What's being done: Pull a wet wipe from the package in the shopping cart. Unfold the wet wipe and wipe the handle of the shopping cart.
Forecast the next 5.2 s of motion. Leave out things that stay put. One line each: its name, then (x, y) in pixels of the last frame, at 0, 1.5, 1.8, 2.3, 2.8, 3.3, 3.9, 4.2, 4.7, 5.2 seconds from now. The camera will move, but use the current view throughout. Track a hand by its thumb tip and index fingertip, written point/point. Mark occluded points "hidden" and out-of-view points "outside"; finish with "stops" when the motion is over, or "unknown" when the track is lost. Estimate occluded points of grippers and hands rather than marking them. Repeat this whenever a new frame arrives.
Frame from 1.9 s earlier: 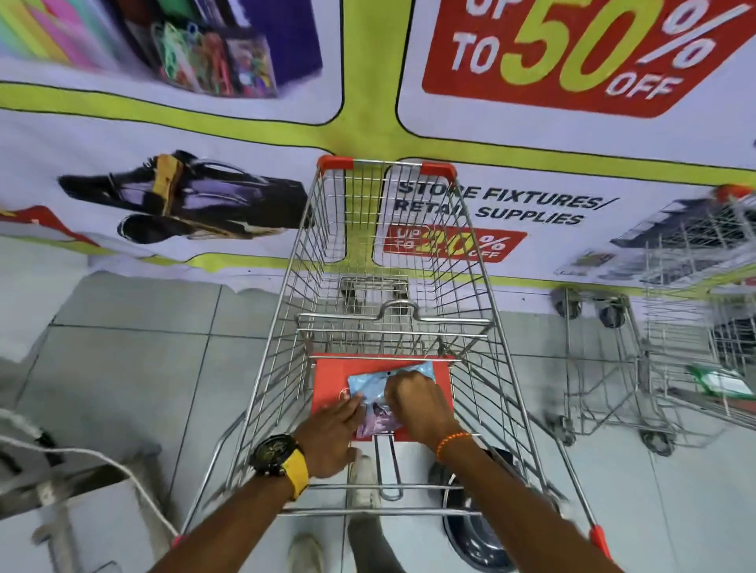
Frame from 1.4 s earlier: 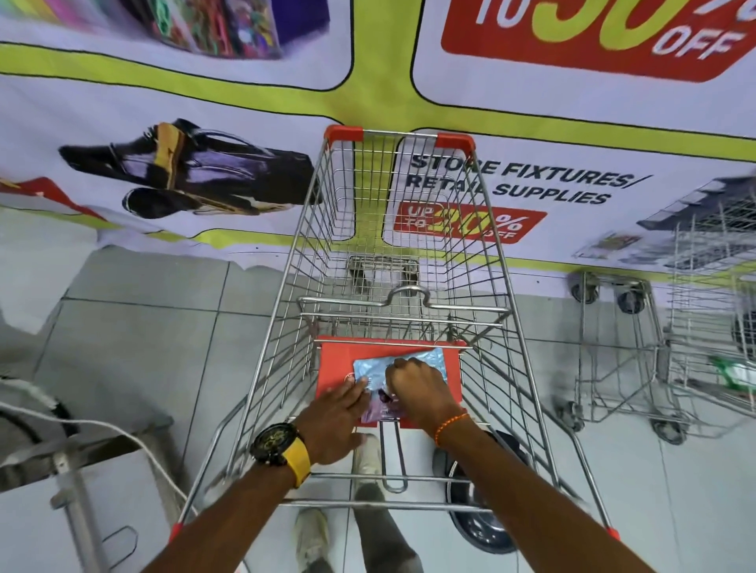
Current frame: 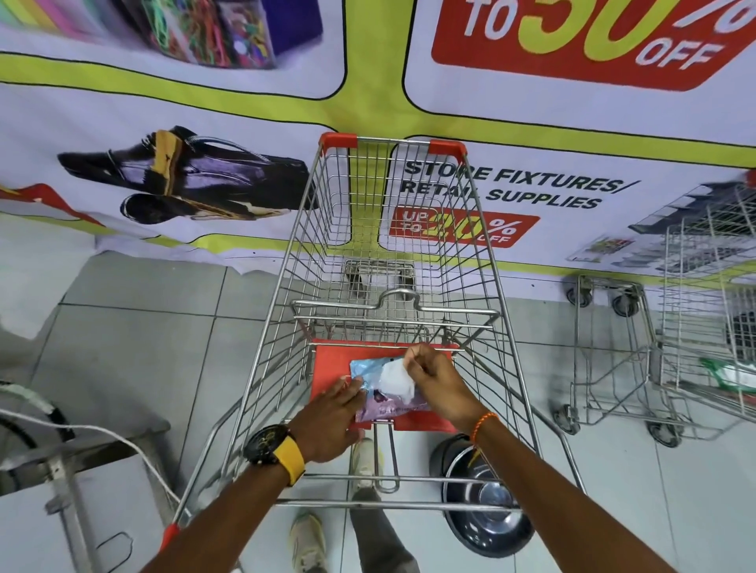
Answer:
white wet wipe: (397, 378) (347, 556) outside outside outside outside outside outside outside outside
blue and pink wet wipe package: (387, 389) (399, 362) stops
left hand: (369, 428)/(364, 387) (279, 551)/(285, 559) outside outside outside outside outside outside outside (184, 527)/(212, 495)
right hand: (407, 364)/(405, 369) (400, 514)/(397, 512) (409, 570)/outside outside outside outside outside outside outside outside

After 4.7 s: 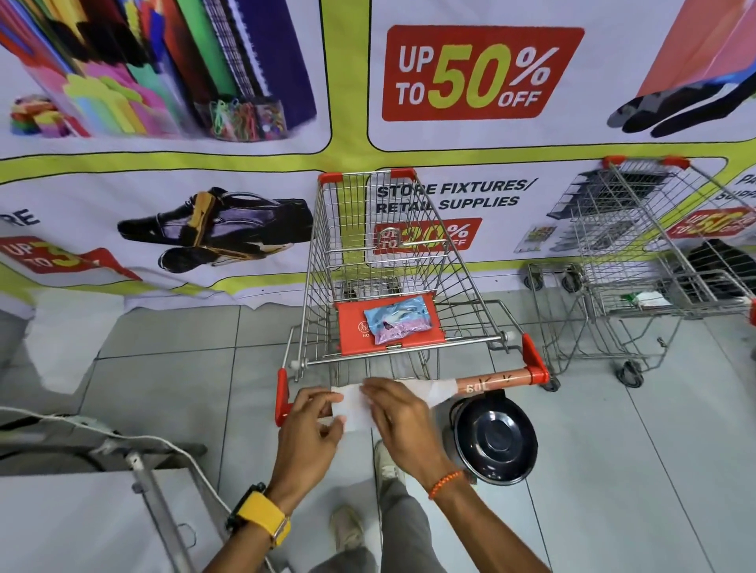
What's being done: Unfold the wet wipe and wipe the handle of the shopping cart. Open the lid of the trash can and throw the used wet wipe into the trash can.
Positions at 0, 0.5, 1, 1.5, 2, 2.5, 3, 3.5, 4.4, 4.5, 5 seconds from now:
white wet wipe: (384, 399) (396, 398) (389, 393) (502, 378) (379, 396) (492, 381) (450, 385) (439, 387) (547, 437) (561, 454) (605, 452)
left hand: (338, 418)/(343, 401) (291, 365)/(301, 356) (291, 355)/(300, 352) (284, 358)/(291, 348) (281, 359)/(289, 349) (281, 360)/(289, 349) (279, 360)/(285, 351) (298, 360)/(293, 349) (443, 363)/(430, 335) (477, 368)/(464, 338) (572, 367)/(562, 340)
right hand: (376, 399)/(362, 389) (321, 407)/(320, 395) (350, 412)/(335, 402) (471, 387)/(466, 372) (316, 412)/(310, 392) (446, 384)/(442, 369) (393, 392)/(388, 380) (381, 397)/(375, 382) (567, 450)/(573, 451) (574, 459)/(580, 460) (613, 456)/(614, 457)

